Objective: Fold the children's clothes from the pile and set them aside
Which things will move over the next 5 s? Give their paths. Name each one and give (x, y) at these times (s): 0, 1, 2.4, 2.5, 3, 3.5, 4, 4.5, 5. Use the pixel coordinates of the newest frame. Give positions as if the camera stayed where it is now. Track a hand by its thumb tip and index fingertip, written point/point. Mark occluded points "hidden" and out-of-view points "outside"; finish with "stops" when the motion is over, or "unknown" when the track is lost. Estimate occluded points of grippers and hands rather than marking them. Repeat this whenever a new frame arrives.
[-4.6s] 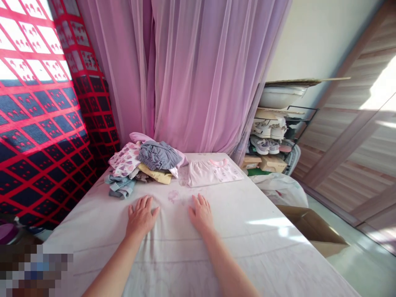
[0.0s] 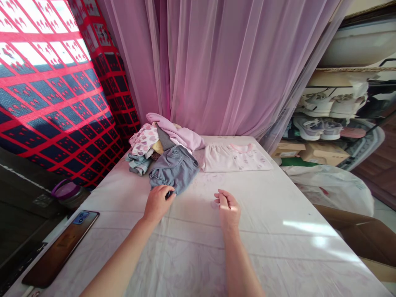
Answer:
blue-grey ruffled children's shorts: (174, 168) (174, 168) (173, 173) (173, 173) (182, 177) (188, 189) (184, 191) (187, 190) (203, 195)
left hand: (173, 194)/(174, 192) (171, 192)/(172, 193) (138, 179)/(144, 180) (158, 184)/(151, 179) (179, 201)/(189, 194) (189, 201)/(185, 193) (168, 188)/(166, 192) (178, 193)/(173, 181) (188, 207)/(188, 193)
right hand: (220, 194)/(217, 191) (219, 194)/(216, 192) (218, 194)/(216, 193) (218, 194)/(216, 193) (219, 194)/(216, 192) (198, 206)/(198, 194) (198, 208)/(195, 196) (189, 210)/(197, 186) (232, 193)/(236, 189)

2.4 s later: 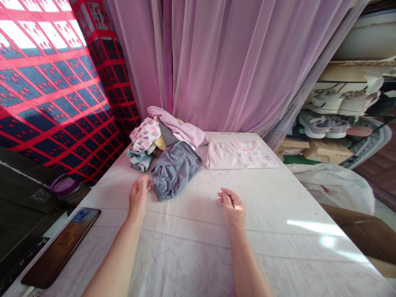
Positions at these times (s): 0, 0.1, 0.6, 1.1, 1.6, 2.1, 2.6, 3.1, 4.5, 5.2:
blue-grey ruffled children's shorts: (176, 170) (176, 170) (186, 174) (192, 187) (188, 188) (191, 188) (208, 193) (205, 187) (197, 205) (206, 192)
left hand: (140, 176)/(146, 177) (161, 182)/(153, 176) (184, 200)/(194, 193) (194, 199)/(190, 191) (172, 186)/(169, 189) (183, 192)/(176, 179) (192, 205)/(192, 191) (199, 216)/(200, 213) (160, 173)/(161, 171) (186, 183)/(180, 177)
right hand: (223, 193)/(220, 191) (224, 193)/(221, 191) (224, 192)/(221, 190) (203, 204)/(203, 192) (203, 207)/(199, 194) (194, 209)/(202, 185) (238, 192)/(242, 188) (213, 197)/(215, 193) (215, 199)/(214, 196) (235, 190)/(239, 184)

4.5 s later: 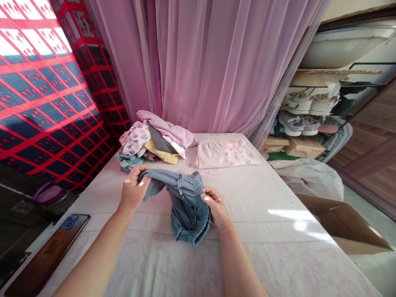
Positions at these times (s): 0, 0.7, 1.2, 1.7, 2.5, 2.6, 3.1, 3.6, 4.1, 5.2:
blue-grey ruffled children's shorts: (186, 203) (195, 190) (194, 193) (185, 197) (186, 210) (190, 217) (191, 219) (190, 219) (184, 213) (177, 208)
left hand: (149, 175)/(150, 172) (176, 183)/(171, 178) (175, 184)/(172, 179) (158, 210)/(157, 207) (164, 219)/(165, 214) (171, 230)/(169, 221) (170, 191)/(164, 191) (168, 191)/(164, 188) (155, 199)/(155, 196) (160, 216)/(156, 216)
right hand: (202, 196)/(201, 194) (221, 187)/(225, 181) (217, 188)/(222, 180) (212, 191)/(215, 181) (226, 227)/(220, 222) (235, 242)/(229, 239) (213, 179)/(214, 173) (205, 165)/(203, 160) (179, 148)/(177, 148) (206, 210)/(208, 203)

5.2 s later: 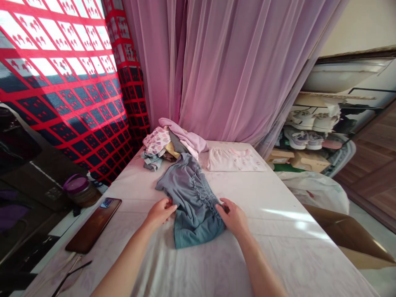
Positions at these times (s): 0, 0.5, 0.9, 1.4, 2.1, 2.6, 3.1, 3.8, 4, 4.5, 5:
blue-grey ruffled children's shorts: (192, 200) (192, 201) (191, 199) (190, 200) (189, 198) (191, 200) (191, 198) (198, 213) (199, 214) (197, 220) (197, 216)
left hand: (178, 206)/(174, 206) (171, 203)/(168, 202) (168, 204)/(171, 199) (171, 204)/(168, 196) (189, 241)/(190, 227) (190, 229)/(190, 232) (183, 219)/(187, 216) (180, 208)/(181, 207) (170, 189)/(170, 191) (172, 196)/(170, 197) (168, 189)/(167, 194)
right hand: (217, 205)/(218, 200) (225, 206)/(225, 201) (181, 248)/(179, 236) (190, 245)/(188, 249) (193, 223)/(192, 228) (229, 212)/(226, 203) (221, 215)/(218, 207) (228, 200)/(225, 203) (220, 186)/(216, 186) (193, 163)/(191, 163) (192, 159)/(192, 159)

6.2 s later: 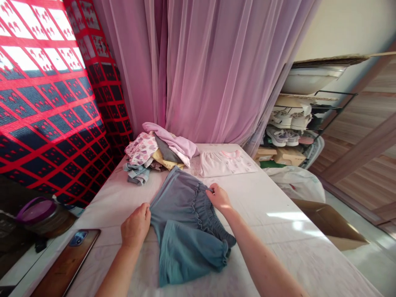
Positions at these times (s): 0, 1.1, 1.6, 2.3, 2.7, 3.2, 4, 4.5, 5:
left hand: (147, 210)/(149, 208) (179, 189)/(178, 182) (174, 170)/(176, 166) (181, 177)/(182, 174) (162, 189)/(161, 190) (154, 210)/(150, 216) (159, 213)/(163, 210) (178, 229)/(180, 220) (171, 231)/(174, 229)
right hand: (207, 192)/(207, 192) (212, 204)/(211, 191) (212, 204)/(207, 197) (212, 203)/(208, 197) (212, 202)/(209, 198) (210, 201)/(208, 198) (211, 202)/(209, 198) (216, 202)/(214, 198) (226, 237)/(219, 232)

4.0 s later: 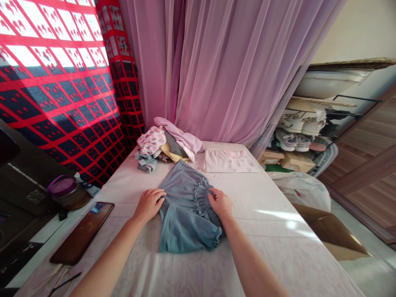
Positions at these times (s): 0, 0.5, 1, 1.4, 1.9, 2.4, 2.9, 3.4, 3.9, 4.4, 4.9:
blue-grey ruffled children's shorts: (187, 210) (188, 209) (186, 208) (188, 210) (188, 204) (185, 189) (185, 192) (186, 189) stops
left hand: (163, 198)/(167, 196) (178, 213)/(180, 206) (172, 213)/(175, 212) (165, 223)/(167, 222) (167, 204)/(162, 204) (174, 156)/(173, 156) (180, 170)/(179, 166) (180, 168)/(179, 163) (164, 198)/(163, 198) (156, 192)/(155, 187) (159, 205)/(161, 188)
right hand: (211, 194)/(209, 191) (215, 195)/(214, 191) (220, 224)/(214, 220) (221, 235)/(215, 236) (219, 215)/(214, 212) (210, 183)/(207, 185) (210, 183)/(209, 179) (211, 183)/(211, 180) (212, 184)/(211, 182) (215, 182)/(215, 181) (216, 196)/(217, 191)

